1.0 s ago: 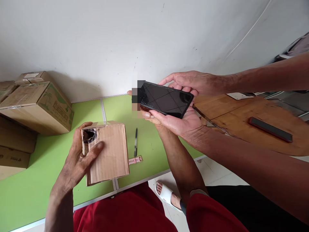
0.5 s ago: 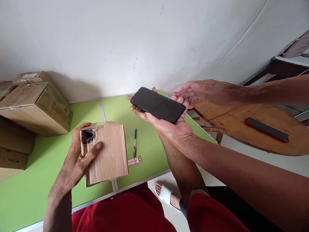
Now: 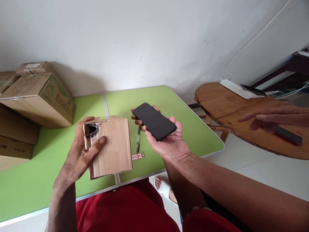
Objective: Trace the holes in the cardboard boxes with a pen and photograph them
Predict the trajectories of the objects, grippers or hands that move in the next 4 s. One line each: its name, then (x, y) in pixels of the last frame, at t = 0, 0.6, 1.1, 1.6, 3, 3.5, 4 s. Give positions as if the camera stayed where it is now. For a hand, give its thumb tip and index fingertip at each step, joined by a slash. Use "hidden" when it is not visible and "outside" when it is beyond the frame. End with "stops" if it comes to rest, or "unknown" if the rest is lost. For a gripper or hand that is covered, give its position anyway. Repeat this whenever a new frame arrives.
small cardboard box with torn corner hole: (109, 147) (109, 146) (108, 145) (107, 143) hidden (100, 142) (101, 142)
black smartphone: hidden (153, 141) (157, 147) (168, 145) (128, 172) hidden hidden
left hand: (105, 135)/(94, 122) (107, 135)/(95, 120) (110, 134)/(96, 119) (110, 134)/(96, 116) unknown

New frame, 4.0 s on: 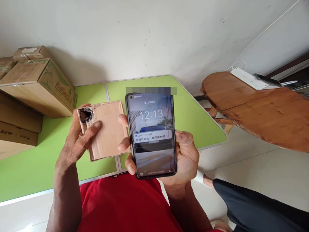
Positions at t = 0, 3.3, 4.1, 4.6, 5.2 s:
small cardboard box with torn corner hole: (103, 130) (152, 68) (173, 64) (170, 64) (170, 64)
left hand: (100, 120)/(93, 109) (158, 93)/(126, 59) (170, 83)/(158, 66) (168, 79)/(159, 71) (50, 131)/(56, 130)

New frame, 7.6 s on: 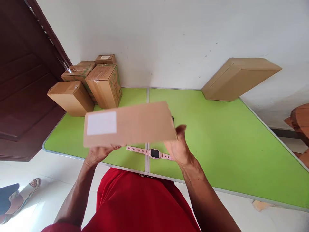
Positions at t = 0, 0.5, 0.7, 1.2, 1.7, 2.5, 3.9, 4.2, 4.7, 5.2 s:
black and clear pen: (181, 134) (181, 134) (181, 134) (181, 134) (181, 134) (177, 140) (171, 158) (184, 156) (198, 140) (188, 142)
cardboard box with oval hole and printed text: (129, 125) (138, 127) (141, 128) (138, 151) (139, 157) (130, 154) (146, 163) (145, 162) (142, 161) (140, 163)
left hand: (120, 139)/(114, 130) (119, 133)/(114, 114) (117, 122)/(118, 113) (134, 137)/(128, 133) (135, 142)/(132, 140) (133, 135)/(127, 137) (137, 151)/(133, 141) (136, 151)/(133, 141) (133, 149)/(131, 142) (133, 149)/(130, 143)
right hand: (175, 124)/(147, 109) (152, 134)/(149, 126) (151, 137)/(149, 129) (140, 131)/(151, 128) (140, 142)/(154, 136) (194, 138)/(179, 135) (145, 150)/(143, 152) (157, 146)/(155, 148) (190, 132)/(183, 128) (188, 135)/(182, 129)

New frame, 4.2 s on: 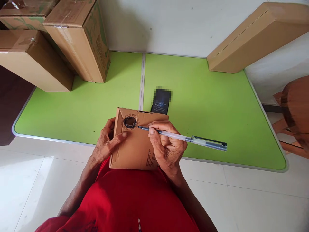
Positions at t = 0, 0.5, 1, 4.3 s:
black smartphone: (161, 102) (161, 102) (161, 102) (173, 133)
black and clear pen: (183, 138) (195, 116) (181, 118) hidden
right hand: (151, 127)/(149, 130) (188, 108)/(180, 103) (183, 111)/(177, 105) (198, 134)/(180, 138)

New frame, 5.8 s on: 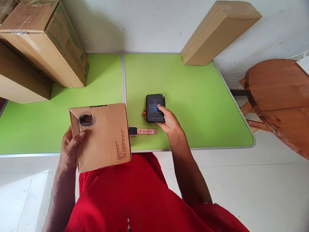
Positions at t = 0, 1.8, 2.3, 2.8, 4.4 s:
cardboard box with oval hole and printed text: (101, 137) (249, 59) (223, 51) (213, 48) (213, 48)
taped cardboard box with torn edge: (23, 77) (23, 77) (23, 77) (23, 77) (51, 114)
left hand: (86, 131)/(86, 128) (216, 62)/(206, 63) unknown
right hand: (155, 102)/(151, 106) (240, 76)/(248, 65) (217, 63)/(220, 61) (201, 73)/(204, 64) (67, 125)/(71, 114)

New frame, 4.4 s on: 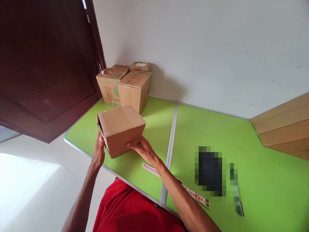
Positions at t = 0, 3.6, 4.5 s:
taped cardboard box with torn edge: (121, 130) (187, 162) (201, 191)
left hand: (101, 135)/(108, 127) (177, 148)/(167, 131) (189, 162)/(172, 150)
right hand: (126, 144)/(126, 134) (213, 160)/(200, 150) (200, 175)/(196, 166)

